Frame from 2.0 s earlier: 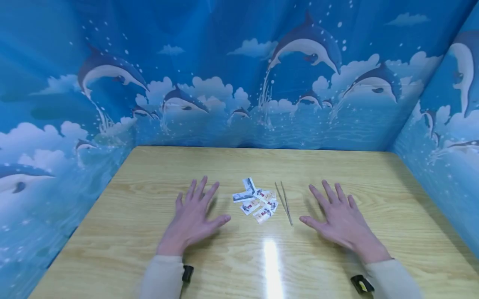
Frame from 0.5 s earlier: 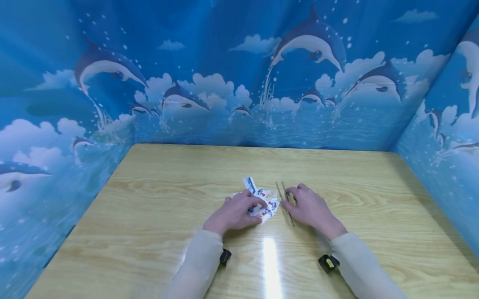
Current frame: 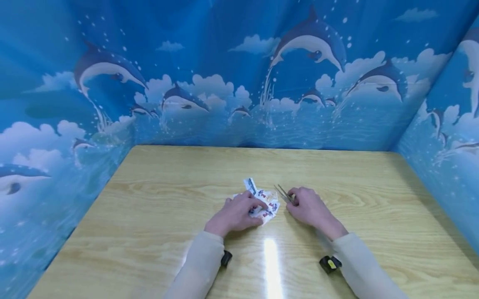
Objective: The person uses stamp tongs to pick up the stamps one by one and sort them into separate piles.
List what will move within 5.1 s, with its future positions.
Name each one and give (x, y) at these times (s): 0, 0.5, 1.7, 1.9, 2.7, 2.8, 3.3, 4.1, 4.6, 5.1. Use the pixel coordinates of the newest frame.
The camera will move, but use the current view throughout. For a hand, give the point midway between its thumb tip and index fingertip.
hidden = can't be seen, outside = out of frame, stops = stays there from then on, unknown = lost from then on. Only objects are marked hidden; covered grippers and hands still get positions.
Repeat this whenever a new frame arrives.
metal stamp tongs: (287, 196) (293, 200) (287, 218) (287, 217) (287, 215) (289, 215) (297, 213) (322, 204) (328, 201) (333, 194)
white and orange illustrated stamp: (266, 216) (266, 216) (266, 216) (266, 216) (265, 216) (266, 214) (274, 208) (298, 196) (305, 192) (311, 188)
white and orange illustrated stamp: (267, 196) (267, 196) (267, 196) (267, 196) (267, 196) (267, 196) (267, 196) (269, 196) (271, 206) (265, 202)
white and orange illustrated stamp: (273, 206) (273, 206) (273, 206) (273, 206) (273, 206) (273, 206) (273, 206) (273, 206) (273, 217) (268, 212)
left hand: (265, 216) (264, 216) (264, 216) (265, 216) (263, 215) (262, 215) (258, 209) (262, 206) (266, 209) (265, 208)
right hand: (288, 200) (293, 203) (290, 220) (289, 219) (291, 218) (292, 217) (301, 216) (325, 207) (332, 204) (336, 196)

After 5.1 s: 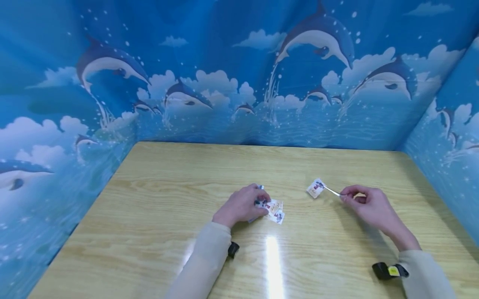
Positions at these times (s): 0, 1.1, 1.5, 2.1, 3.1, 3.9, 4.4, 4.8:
metal stamp tongs: (338, 194) (350, 176) (349, 175) (348, 177) (346, 183) (312, 202) (298, 207) (288, 208)
white and orange illustrated stamp: (316, 188) (332, 172) stops
right hand: (341, 196) (351, 176) (351, 177) (351, 180) (348, 186) (315, 204) (301, 209) (292, 210)

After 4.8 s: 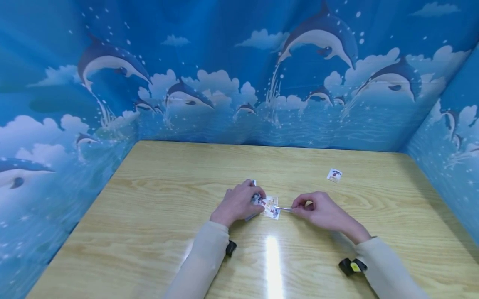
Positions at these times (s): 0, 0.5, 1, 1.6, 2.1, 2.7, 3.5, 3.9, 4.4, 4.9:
metal stamp tongs: (289, 209) (285, 209) (286, 208) (288, 208) (285, 207) (293, 204) (309, 200) (318, 199) (328, 199) (337, 199)
white and orange illustrated stamp: (270, 202) (270, 202) (270, 202) (270, 202) (269, 202) (271, 202) (286, 196) (295, 194) (303, 192) (313, 190)
long blue and white stamp: hidden hidden hidden hidden hidden hidden (248, 196) (246, 197) (247, 196) (228, 194)
long blue and white stamp: (254, 183) (254, 183) (254, 183) (254, 183) (254, 183) (252, 183) (247, 184) (243, 184) stops
left hand: (264, 204) (264, 204) (264, 203) (264, 204) (264, 204) (263, 203) (251, 201) (243, 199) (249, 199) (265, 208)
right hand: (293, 211) (289, 212) (291, 211) (291, 210) (289, 209) (296, 206) (312, 202) (323, 202) (331, 201) (340, 200)

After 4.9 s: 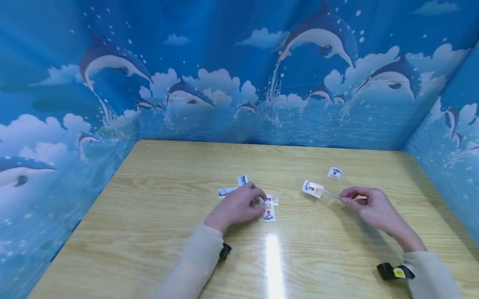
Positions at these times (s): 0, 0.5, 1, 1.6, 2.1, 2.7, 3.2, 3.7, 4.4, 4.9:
metal stamp tongs: (337, 197) (345, 195) (351, 191) (353, 190) (355, 193) (336, 199) (319, 208) (308, 212) (296, 214) (288, 214)
white and orange illustrated stamp: (313, 189) (321, 186) (328, 180) stops
right hand: (340, 199) (349, 197) (354, 192) (356, 192) (358, 195) (339, 201) (323, 210) (310, 214) (299, 217) (291, 217)

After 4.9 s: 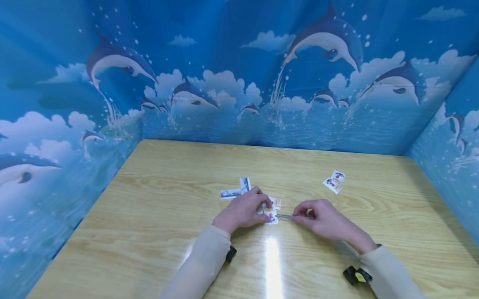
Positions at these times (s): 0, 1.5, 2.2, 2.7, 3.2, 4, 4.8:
metal stamp tongs: (290, 217) (297, 217) (319, 209) (334, 204) (345, 199) (351, 197) (363, 195)
white and orange illustrated stamp: (272, 216) (278, 212) (299, 203) (314, 195) (326, 190) (332, 187) (343, 189)
right hand: (294, 220) (301, 220) (323, 212) (338, 206) (350, 203) (355, 199) (365, 197)

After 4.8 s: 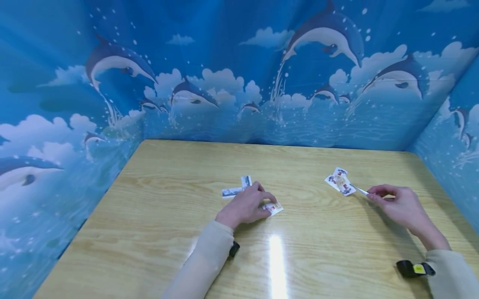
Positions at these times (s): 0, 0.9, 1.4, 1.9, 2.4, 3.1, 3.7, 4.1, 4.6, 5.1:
metal stamp tongs: (365, 193) (366, 189) (368, 190) (354, 195) (336, 205) (317, 214) (303, 215) (297, 211) stops
right hand: (367, 194) (369, 191) (372, 192) (356, 198) (341, 207) (322, 216) (306, 216) (302, 212) stops

